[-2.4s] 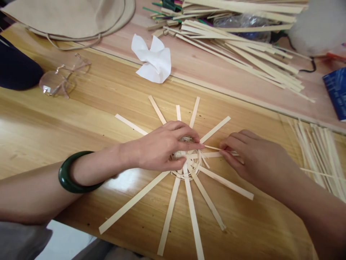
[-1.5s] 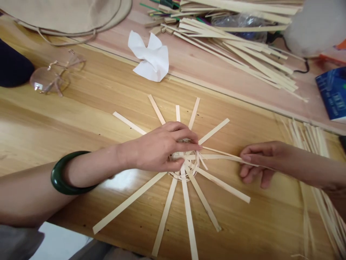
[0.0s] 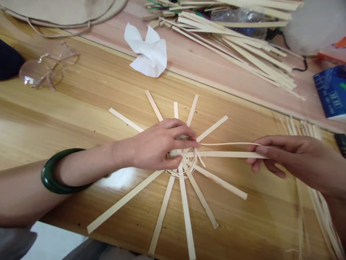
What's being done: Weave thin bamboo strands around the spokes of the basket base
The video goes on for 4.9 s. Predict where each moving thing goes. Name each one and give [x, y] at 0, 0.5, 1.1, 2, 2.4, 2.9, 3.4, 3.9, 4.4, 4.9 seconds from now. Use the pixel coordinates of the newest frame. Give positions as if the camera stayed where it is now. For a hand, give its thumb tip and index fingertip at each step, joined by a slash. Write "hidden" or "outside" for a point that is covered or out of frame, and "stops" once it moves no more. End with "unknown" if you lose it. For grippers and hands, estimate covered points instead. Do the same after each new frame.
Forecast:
thin bamboo weaving strand: [251, 144] [246, 157] [244, 181] [184, 191] [219, 204] [201, 162] [199, 156] stops
left hand: [181, 157]/[201, 149] [181, 156]/[202, 148] [187, 164]/[202, 149] [189, 167]/[197, 148] [189, 167]/[195, 148] [192, 170]/[195, 149] [185, 151]/[203, 138] [182, 148]/[200, 141] [185, 142]/[197, 137] [185, 144]/[192, 140]
right hand: [252, 145]/[244, 153] [248, 156]/[239, 162] [255, 191]/[245, 181] [194, 213]/[184, 211] [229, 214]/[224, 210] [205, 178]/[204, 161] [207, 172]/[200, 159] stops

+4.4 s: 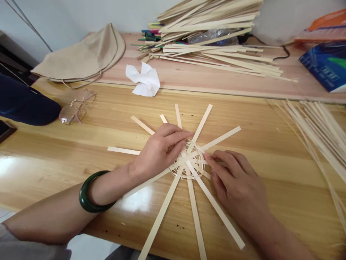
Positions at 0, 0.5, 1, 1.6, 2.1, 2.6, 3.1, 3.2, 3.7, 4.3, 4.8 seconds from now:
thin bamboo weaving strand: [203, 152] [203, 151] [203, 152] [236, 192] [248, 205] [191, 141] [188, 140] stops
left hand: [185, 141]/[195, 135] [187, 143]/[193, 139] [190, 145]/[191, 145] [186, 143]/[187, 146] [186, 142]/[188, 147] [183, 142]/[183, 146] [176, 137]/[184, 136] [176, 137]/[184, 139] [177, 138]/[185, 138] [179, 139]/[182, 141] [179, 141]/[183, 143]
right hand: [214, 168]/[206, 155] [213, 168]/[206, 155] [214, 168]/[206, 155] [207, 157]/[212, 167] [201, 150]/[210, 160] [202, 152]/[197, 140] [214, 160]/[194, 143] [213, 160]/[194, 143] stops

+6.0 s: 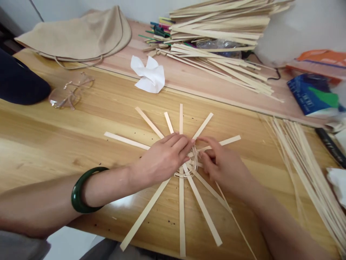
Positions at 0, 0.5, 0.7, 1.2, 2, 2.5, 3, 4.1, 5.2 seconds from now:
woven bamboo basket base with spokes: [182, 160] [182, 160] [182, 160] [181, 159] [181, 160] [181, 161] [180, 162] [180, 166] [186, 170]
thin bamboo weaving strand: [222, 194] [222, 181] [215, 187] [224, 191] [225, 187] [226, 183] [241, 213] [241, 215] [215, 209]
left hand: [190, 157]/[195, 142] [183, 157]/[194, 149] [182, 157]/[194, 149] [185, 156]/[192, 150] [185, 157]/[200, 153] [183, 157]/[199, 153] [183, 158]/[196, 154] [182, 160]/[194, 155] [182, 162]/[191, 159]
right hand: [201, 153]/[195, 141] [221, 184]/[223, 188] [217, 193]/[217, 204] [215, 192]/[215, 195] [227, 191]/[223, 194] [226, 186]/[223, 195] [230, 183]/[219, 177] [271, 252]/[251, 236] [223, 226]/[218, 227]

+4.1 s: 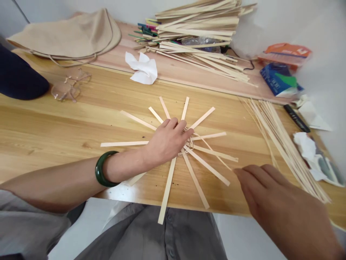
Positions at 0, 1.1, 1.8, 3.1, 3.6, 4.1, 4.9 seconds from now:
woven bamboo basket base with spokes: [178, 142] [184, 142] [186, 140] [188, 143] stops
thin bamboo weaving strand: [230, 168] [210, 168] [220, 158] [228, 159] [218, 150] stops
left hand: [180, 137]/[189, 132] [180, 134]/[186, 133] [175, 130]/[187, 124] [180, 134]/[181, 137] [179, 134]/[179, 139] [175, 133]/[175, 133] [173, 134]/[173, 136]
right hand: [252, 186]/[238, 180] [216, 177]/[213, 181] [227, 160]/[226, 165] unknown

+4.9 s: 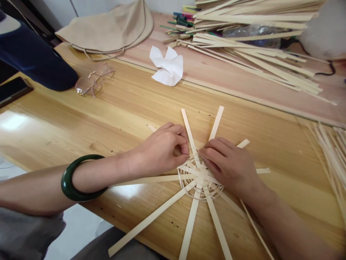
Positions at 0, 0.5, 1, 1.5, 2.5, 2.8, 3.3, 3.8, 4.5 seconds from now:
left hand: [184, 155]/[185, 159] [183, 154]/[184, 159] [190, 154]/[189, 148] [189, 154]/[190, 147] [188, 154]/[191, 156] [186, 150]/[194, 155] [190, 152]/[189, 158] [189, 149]/[189, 153] [191, 154]/[197, 145]
right hand: [204, 153]/[205, 160] [206, 153]/[205, 161] [206, 153]/[206, 162] [206, 151]/[204, 151] [206, 156]/[200, 161] [205, 156]/[199, 160] [205, 155]/[197, 152] [204, 157]/[200, 160] [208, 155]/[199, 154]

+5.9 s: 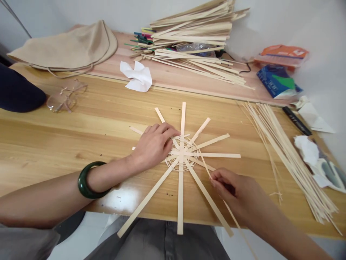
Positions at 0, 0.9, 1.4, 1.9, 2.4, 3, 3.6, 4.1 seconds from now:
woven bamboo basket base with spokes: [182, 153] [176, 150] [173, 153] [173, 150] [177, 151] stops
thin bamboo weaving strand: [211, 178] [206, 174] [211, 167] [177, 136] [177, 129] [172, 130] [171, 134] [168, 138]
left hand: [170, 139]/[178, 135] [166, 139]/[174, 131] [161, 136]/[171, 128] [160, 135]/[170, 127] [164, 135]/[175, 128] [166, 130]/[173, 130] [162, 140]/[164, 141] [161, 141]/[163, 144]
right hand: [213, 177]/[214, 188] [205, 178]/[210, 190] [213, 173]/[220, 181] [186, 147]/[181, 143] [186, 133]/[179, 129] [176, 131]/[173, 132] [175, 133]/[170, 134] [177, 135]/[169, 141]

